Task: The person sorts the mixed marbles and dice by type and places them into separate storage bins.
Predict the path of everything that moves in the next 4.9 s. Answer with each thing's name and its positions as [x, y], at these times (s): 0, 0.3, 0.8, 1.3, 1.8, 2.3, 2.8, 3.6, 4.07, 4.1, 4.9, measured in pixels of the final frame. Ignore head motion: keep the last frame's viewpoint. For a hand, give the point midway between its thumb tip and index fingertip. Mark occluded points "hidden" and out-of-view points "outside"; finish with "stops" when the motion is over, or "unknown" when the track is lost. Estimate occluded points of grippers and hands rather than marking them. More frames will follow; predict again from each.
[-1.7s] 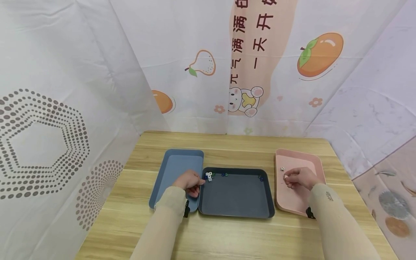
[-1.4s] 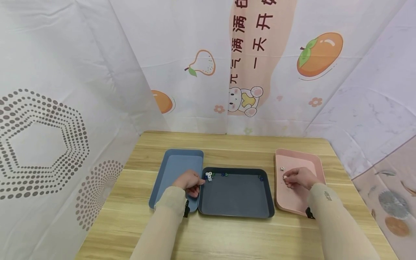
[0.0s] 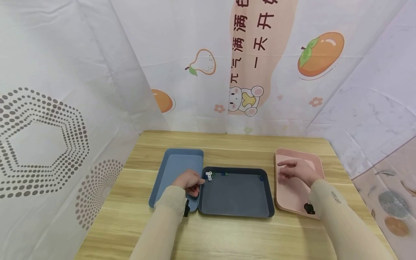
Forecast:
right hand: [279, 169] [268, 164] [249, 164] [236, 165] [227, 169] [221, 173] [217, 174] [214, 176] [212, 177] [212, 177] [209, 180]

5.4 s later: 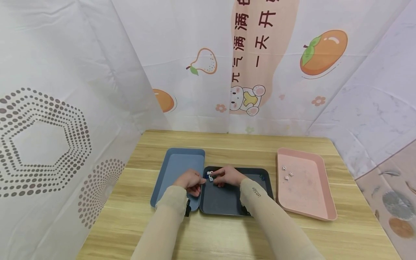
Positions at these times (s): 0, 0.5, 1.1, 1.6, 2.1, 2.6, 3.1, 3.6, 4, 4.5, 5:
white die: [211, 179] [211, 181] [212, 182] [213, 182] [212, 182] [213, 182] [213, 182] [223, 177] [237, 171] [251, 166] [265, 164]
right hand: [210, 181] [210, 182] [211, 183] [210, 183] [211, 184] [210, 185] [211, 184] [222, 181] [235, 173] [250, 167] [264, 166]

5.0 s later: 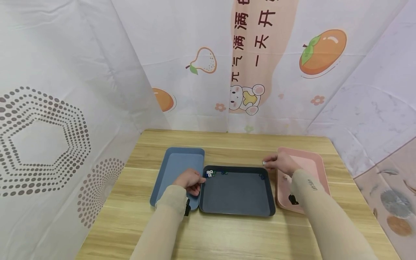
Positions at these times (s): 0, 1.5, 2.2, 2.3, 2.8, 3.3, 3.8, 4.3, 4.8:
white die: [264, 163] [292, 175] [293, 179] [293, 179] [293, 178] [292, 178] hidden hidden hidden
right hand: [263, 165] [293, 179] [294, 182] [293, 183] [293, 183] [293, 178] [278, 176] [271, 177] [268, 180]

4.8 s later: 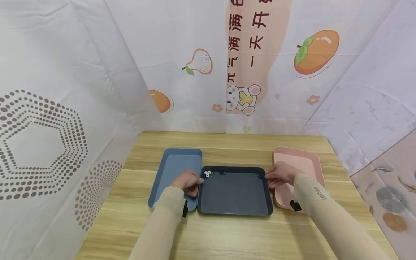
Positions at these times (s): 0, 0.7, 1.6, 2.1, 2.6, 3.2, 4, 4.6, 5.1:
left hand: [200, 185] [200, 186] [220, 172] [235, 169] [242, 172] [248, 176] [253, 178] [254, 177] [256, 177]

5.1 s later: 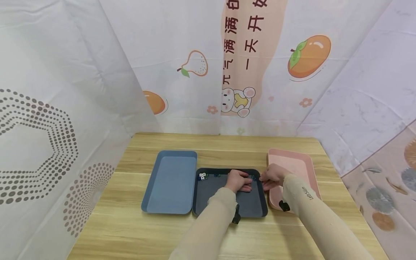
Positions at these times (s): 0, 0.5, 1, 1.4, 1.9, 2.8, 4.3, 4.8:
green glass marble: [253, 178] [253, 178] [253, 178] [253, 178] [255, 180] [256, 180] [221, 162] [202, 159]
left hand: [251, 179] [252, 180] [254, 181] [256, 183] [257, 184] [258, 184] [221, 162] [200, 161]

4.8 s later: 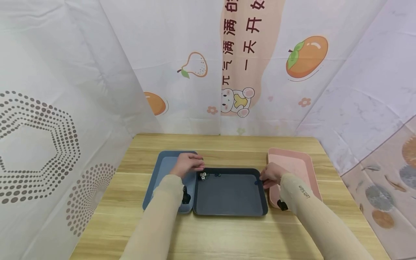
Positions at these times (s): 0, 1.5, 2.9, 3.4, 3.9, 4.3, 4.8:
green glass marble: [202, 159] [193, 168] stops
left hand: [201, 161] [190, 170] [187, 158] [204, 154] [221, 160] [229, 168] [237, 175]

